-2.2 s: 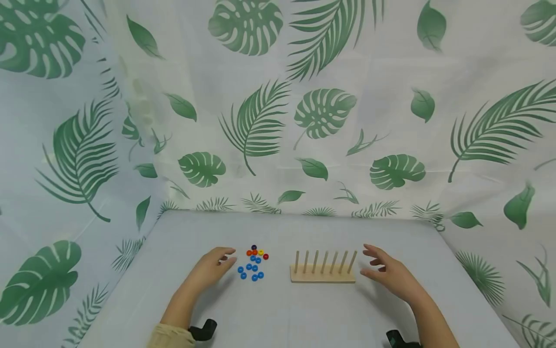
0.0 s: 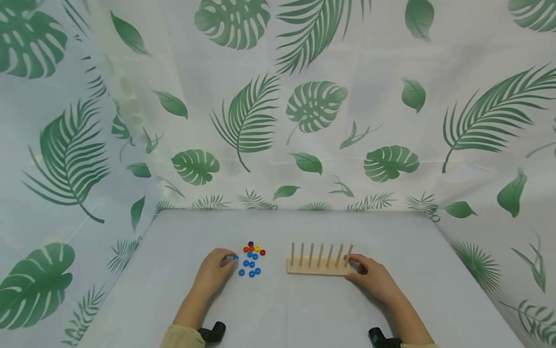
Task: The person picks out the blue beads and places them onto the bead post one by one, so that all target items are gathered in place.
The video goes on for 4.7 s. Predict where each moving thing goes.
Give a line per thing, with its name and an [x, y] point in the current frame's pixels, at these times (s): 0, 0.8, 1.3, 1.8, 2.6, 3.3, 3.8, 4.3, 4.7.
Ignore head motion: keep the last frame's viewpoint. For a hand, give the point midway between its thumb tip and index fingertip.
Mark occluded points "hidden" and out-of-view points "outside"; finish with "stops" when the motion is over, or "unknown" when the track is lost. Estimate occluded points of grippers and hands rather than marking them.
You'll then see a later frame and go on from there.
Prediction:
blue bead: [235, 257] [263, 236] [283, 235] [292, 240] [293, 248] [292, 258] [292, 260] stops
left hand: [246, 257] [274, 237] [293, 236] [303, 241] [303, 247] [303, 255] [303, 259] [303, 259] [298, 255]

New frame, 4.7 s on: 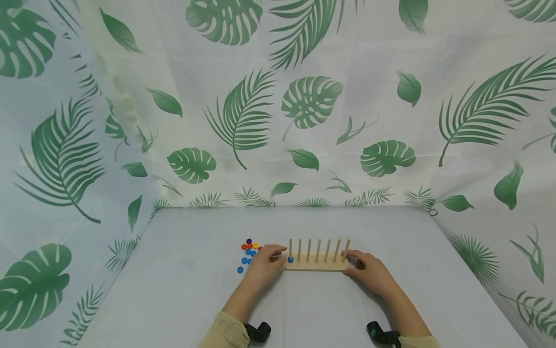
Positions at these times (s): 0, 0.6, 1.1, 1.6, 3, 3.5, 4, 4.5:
blue bead: [240, 270] [240, 270] [240, 270] [240, 270] [238, 266] [239, 262] [238, 260] [239, 255]
left hand: [296, 252] [262, 247] [254, 260] [252, 265] [251, 266] [250, 263] [250, 261] [252, 255]

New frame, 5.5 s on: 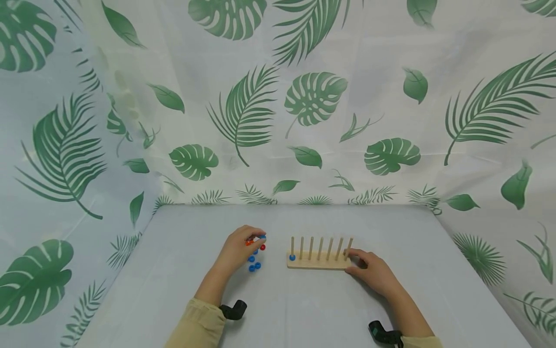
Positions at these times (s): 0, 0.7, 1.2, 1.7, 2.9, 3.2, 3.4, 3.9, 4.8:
blue bead: [262, 237] [283, 233] [289, 233] [292, 235] [292, 250] [292, 254] stops
left hand: [275, 237] [295, 233] [301, 234] [304, 236] [303, 248] [303, 251] [303, 253] [303, 254] [274, 241]

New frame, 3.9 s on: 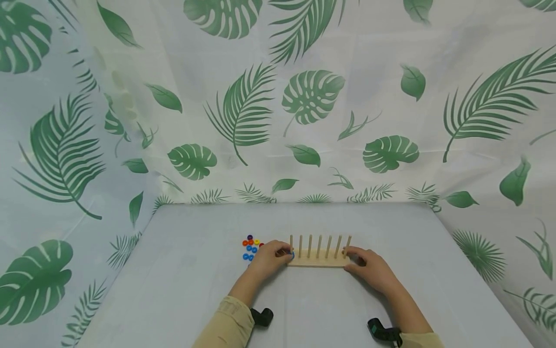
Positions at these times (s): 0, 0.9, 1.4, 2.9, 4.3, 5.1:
blue bead: [245, 256] [245, 256] [245, 256] [245, 257] [244, 248] [262, 234]
left hand: [302, 253] [273, 240] [258, 249] [256, 256] [255, 247] [274, 235]

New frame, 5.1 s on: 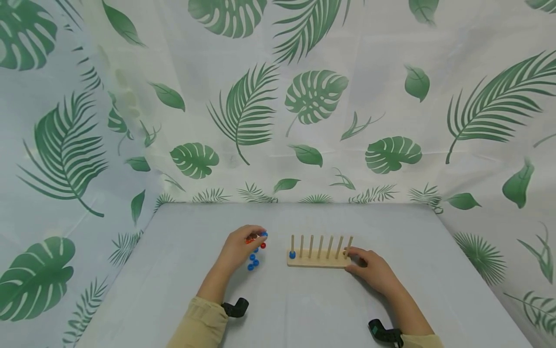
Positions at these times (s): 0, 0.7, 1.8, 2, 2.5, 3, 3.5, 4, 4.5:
blue bead: [264, 234] [287, 233] [292, 239] [292, 242] [293, 248] stops
left hand: [276, 235] [298, 233] [303, 238] [303, 240] [303, 246] [303, 250] [303, 251] [301, 248] [278, 245]

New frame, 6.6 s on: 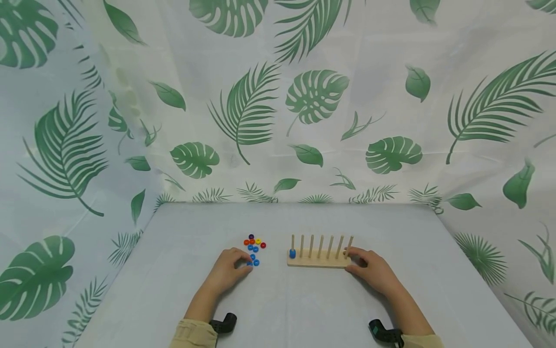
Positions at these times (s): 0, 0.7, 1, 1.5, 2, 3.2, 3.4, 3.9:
blue bead: [249, 264] [250, 258] [249, 255] [257, 243] [275, 235] [294, 236] [293, 240] [292, 248]
left hand: [262, 264] [261, 261] [260, 256] [270, 244] [287, 234] [304, 235] [304, 237] [304, 245]

